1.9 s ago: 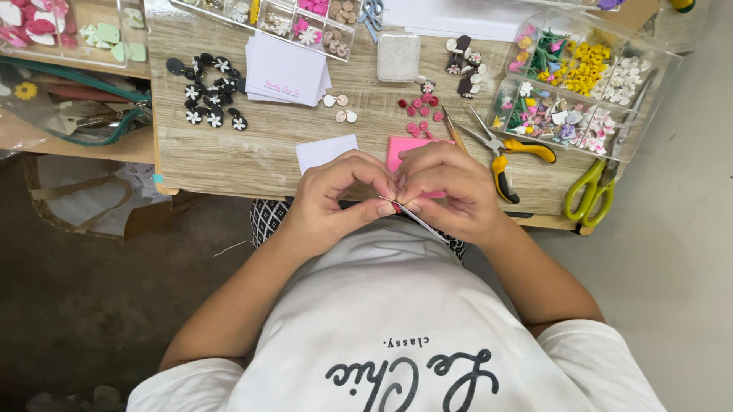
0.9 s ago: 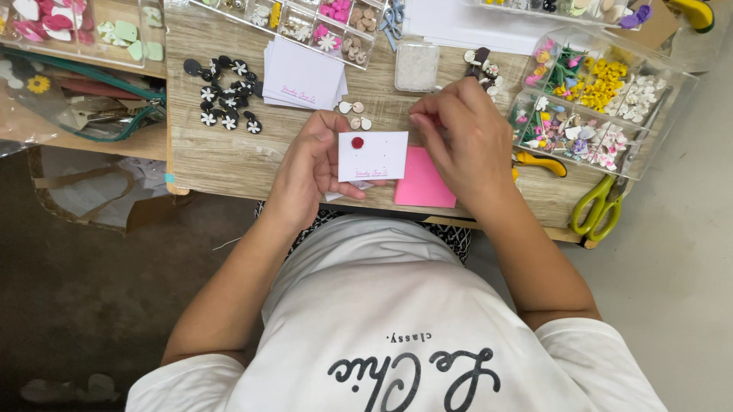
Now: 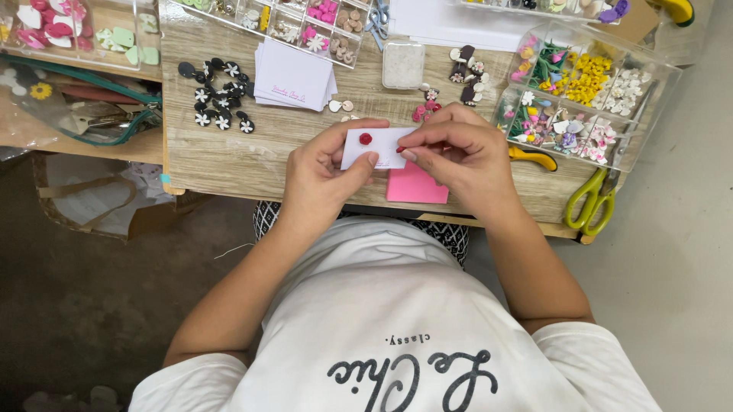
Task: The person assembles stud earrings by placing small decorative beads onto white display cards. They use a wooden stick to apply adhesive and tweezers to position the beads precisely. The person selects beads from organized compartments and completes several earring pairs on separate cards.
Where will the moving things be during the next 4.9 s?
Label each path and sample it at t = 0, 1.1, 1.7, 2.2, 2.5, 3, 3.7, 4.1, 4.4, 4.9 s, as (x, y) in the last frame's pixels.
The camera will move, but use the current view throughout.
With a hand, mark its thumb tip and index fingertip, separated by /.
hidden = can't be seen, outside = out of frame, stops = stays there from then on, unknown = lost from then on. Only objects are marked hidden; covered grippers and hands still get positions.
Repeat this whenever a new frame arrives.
white earring display card: (377, 149) (317, 153) (334, 164) (363, 192) (369, 192) (376, 193) (426, 183) (412, 175) stops
red rose stud earring: (365, 138) (300, 143) (316, 161) (345, 188) (347, 187) (355, 186) (395, 170) (418, 161) stops
red rose stud earring: (401, 149) (329, 142) (348, 161) (378, 196) (381, 197) (385, 196) (426, 181) stops
small clear plastic box with hinged lid: (403, 65) (403, 65) (403, 65) (403, 65) (403, 65) (403, 65) (403, 65) (399, 75) (407, 115) (394, 166)
left hand: (374, 155)/(377, 125) (328, 145)/(319, 128) (348, 166)/(345, 150) (376, 198)/(375, 187) (380, 197)/(379, 187) (384, 195)/(379, 184) (424, 185)/(434, 158) (396, 125)/(370, 43) (415, 148)/(414, 74) (396, 195)/(421, 133)
right hand: (405, 150)/(408, 137) (380, 137)/(381, 133) (372, 135)/(372, 129) (393, 178)/(389, 177) (393, 186)/(391, 178) (394, 191)/(390, 185) (420, 81)/(419, 71) (397, 101)/(402, 81) (410, 144)/(395, 115) (404, 192)/(385, 180)

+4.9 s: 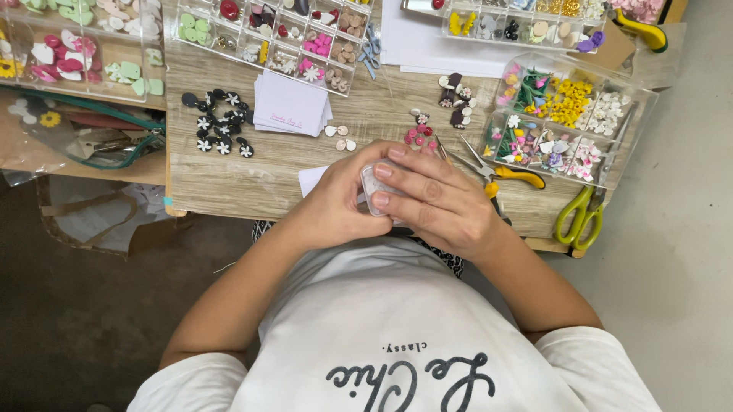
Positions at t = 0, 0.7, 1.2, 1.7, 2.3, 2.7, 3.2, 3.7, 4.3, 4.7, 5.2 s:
red rose stud earring: (408, 181) (408, 181) (408, 181) (408, 181) (408, 181) (408, 181) (408, 181) (408, 181) (410, 183) (411, 183) (382, 177)
red rose stud earring: (416, 203) (416, 203) (416, 203) (416, 203) (416, 203) (416, 203) (416, 203) (416, 203) (416, 203) (406, 195) (392, 185)
small clear plastic box with hinged lid: (384, 189) (382, 181) (384, 184) (384, 166) (387, 151) (376, 110) (391, 86) stops
left hand: (387, 216)/(408, 158) (388, 207)/(407, 150) (396, 206)/(410, 149) (378, 197)/(389, 134) (382, 191)/(379, 128) (346, 162)/(358, 139) (384, 165)/(386, 125) (385, 165)/(385, 124) (389, 194)/(397, 170) (412, 194)/(416, 164) (401, 203)/(404, 184)
right hand: (393, 215)/(375, 204) (385, 205)/(371, 191) (384, 208)/(373, 189) (390, 180)/(381, 153) (413, 112)/(410, 105) (404, 74)/(400, 72) (419, 55)/(404, 31) (431, 71)/(420, 24) (438, 180)/(434, 170) (420, 207)/(429, 196) (425, 200)/(424, 191)

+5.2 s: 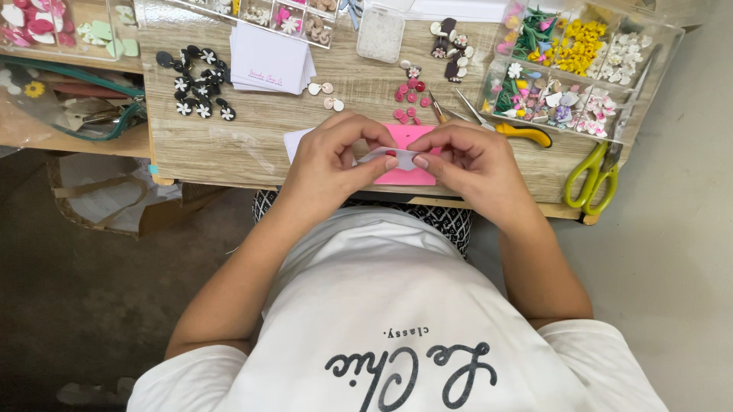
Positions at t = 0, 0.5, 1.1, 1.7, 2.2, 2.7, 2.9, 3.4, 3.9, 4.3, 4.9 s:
white earring display card: (389, 158) (354, 143) (325, 108) (333, 108) (429, 147) (535, 118) (549, 95) (546, 83) stops
red rose stud earring: (373, 138) (338, 130) (308, 98) (316, 96) (415, 136) (526, 102) (540, 80) (536, 68) stops
red rose stud earring: (384, 146) (370, 136) (340, 99) (347, 97) (441, 141) (543, 116) (554, 95) (548, 85) stops
left hand: (391, 162)/(392, 141) (345, 137)/(339, 116) (307, 112)/(307, 79) (317, 118)/(309, 74) (418, 151)/(427, 118) (534, 125)/(551, 81) (551, 100)/(566, 56) (547, 89)/(562, 47) (544, 92)/(558, 51) (550, 90)/(559, 59) (550, 92)/(559, 58)
right hand: (418, 160)/(417, 150) (433, 119)/(428, 112) (409, 115)/(405, 108) (414, 111)/(409, 105) (450, 146)/(450, 128) (639, 105)/(642, 90) (647, 77)/(647, 66) (642, 68)/(645, 66) (635, 73)/(635, 72) (631, 69)/(639, 58) (630, 68)/(640, 63)

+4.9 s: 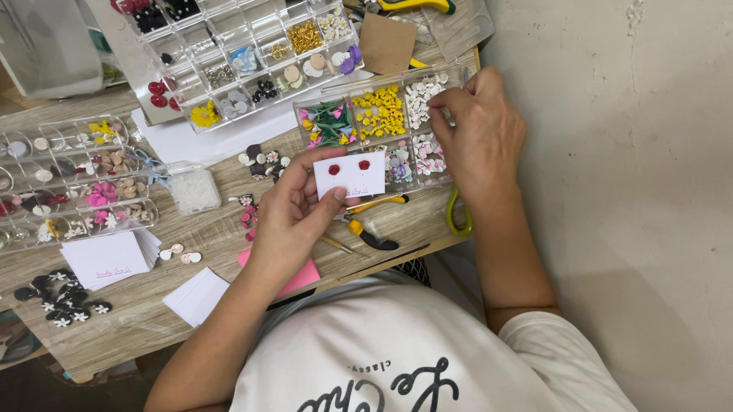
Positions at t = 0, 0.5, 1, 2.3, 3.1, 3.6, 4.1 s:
white earring display card: (349, 176) (347, 179) (332, 177) (355, 189) (382, 143) stops
red rose stud earring: (333, 169) (328, 172) (313, 172) (345, 187) (364, 135) stops
red rose stud earring: (364, 165) (361, 170) (347, 165) (369, 178) (396, 130) stops
white daisy stud earring: hidden hidden (391, 176) (347, 198) (365, 150) stops
left hand: (344, 190)/(340, 154) (341, 193)/(332, 152) (319, 194)/(304, 164) (338, 211)/(333, 184) (362, 156)/(356, 119) (365, 159)/(361, 122) (360, 164)/(356, 126)
right hand: (435, 108)/(438, 103) (436, 120)/(438, 122) (392, 179)/(395, 169) (354, 197)/(371, 188) (454, 114)/(447, 109) (449, 107)/(445, 106) (445, 109)/(449, 101)

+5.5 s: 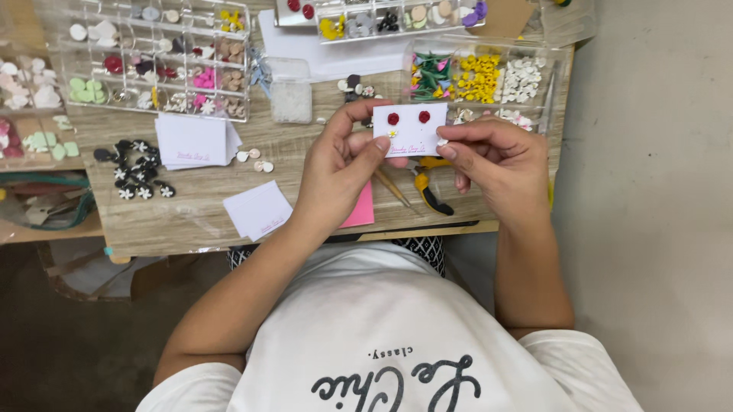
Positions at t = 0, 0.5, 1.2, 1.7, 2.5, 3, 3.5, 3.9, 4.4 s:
white earring display card: (409, 129) (401, 142) (411, 149) (406, 141) (403, 151) (343, 174) (207, 203) (199, 202) (206, 193)
red rose stud earring: (393, 118) (386, 131) (397, 138) (387, 128) (385, 138) (325, 165) (188, 203) (179, 201) (187, 191)
red rose stud earring: (424, 116) (417, 130) (429, 140) (422, 130) (420, 139) (357, 162) (218, 190) (208, 191) (216, 181)
white daisy stud earring: (392, 134) (385, 147) (395, 154) (386, 143) (386, 152) (326, 179) (196, 213) (185, 212) (193, 201)
white daisy stud earring: (442, 142) (416, 154) (427, 153) (417, 143) (417, 153) (356, 175) hidden hidden hidden
left hand: (385, 140)/(383, 101) (377, 152)/(379, 119) (386, 160)/(391, 127) (379, 148)/(381, 116) (373, 150)/(378, 127) (344, 185)/(336, 151) (218, 206)/(212, 191) (208, 204)/(203, 194) (214, 195)/(211, 182)
right hand: (443, 150)/(446, 131) (416, 155)/(425, 140) (426, 156)/(432, 133) (442, 147)/(444, 133) (436, 155)/(439, 143) (379, 175)/(379, 161) (305, 147)/(301, 139) (313, 132)/(306, 131) (283, 133)/(277, 126)

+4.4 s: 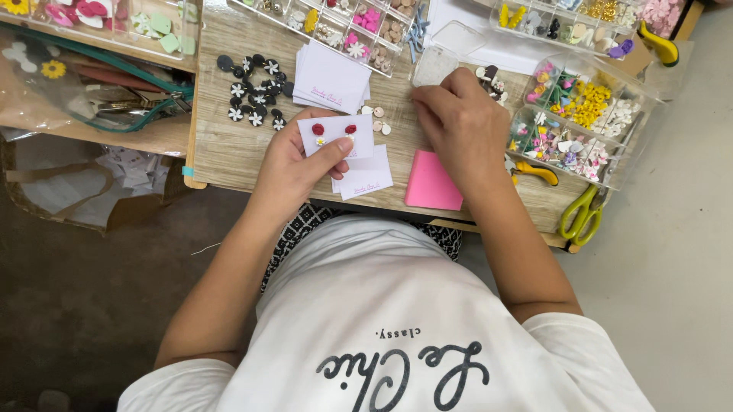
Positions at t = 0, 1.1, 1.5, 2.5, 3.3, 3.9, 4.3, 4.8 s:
white earring display card: (336, 137) (396, 172) (413, 178) (439, 206) (447, 224) (411, 171) (370, 141) (371, 135)
red rose stud earring: (317, 129) (377, 163) (395, 171) (420, 202) (405, 180) (395, 165) (354, 132) (357, 126)
red rose stud earring: (350, 128) (409, 170) (427, 177) (452, 217) (456, 237) (424, 173) (385, 136) (386, 131)
white daisy stud earring: (320, 142) (376, 171) (395, 177) hidden hidden (392, 170) (354, 140) (354, 136)
white daisy stud earring: hidden (408, 177) (426, 183) hidden hidden hidden (381, 145) (383, 140)
left hand: (348, 142)/(341, 128) (406, 184)/(404, 166) (426, 189)/(422, 173) (450, 218)/(447, 203) (455, 233)/(454, 220) (414, 183)/(408, 165) (378, 148)/(365, 130) (375, 143)/(368, 125)
right hand: (421, 100)/(418, 90) (427, 151)/(427, 144) (444, 158)/(448, 154) (464, 206)/(461, 199) (465, 228)/(461, 223) (438, 152)/(436, 146) (456, 66)/(458, 62) (432, 58)/(431, 55)

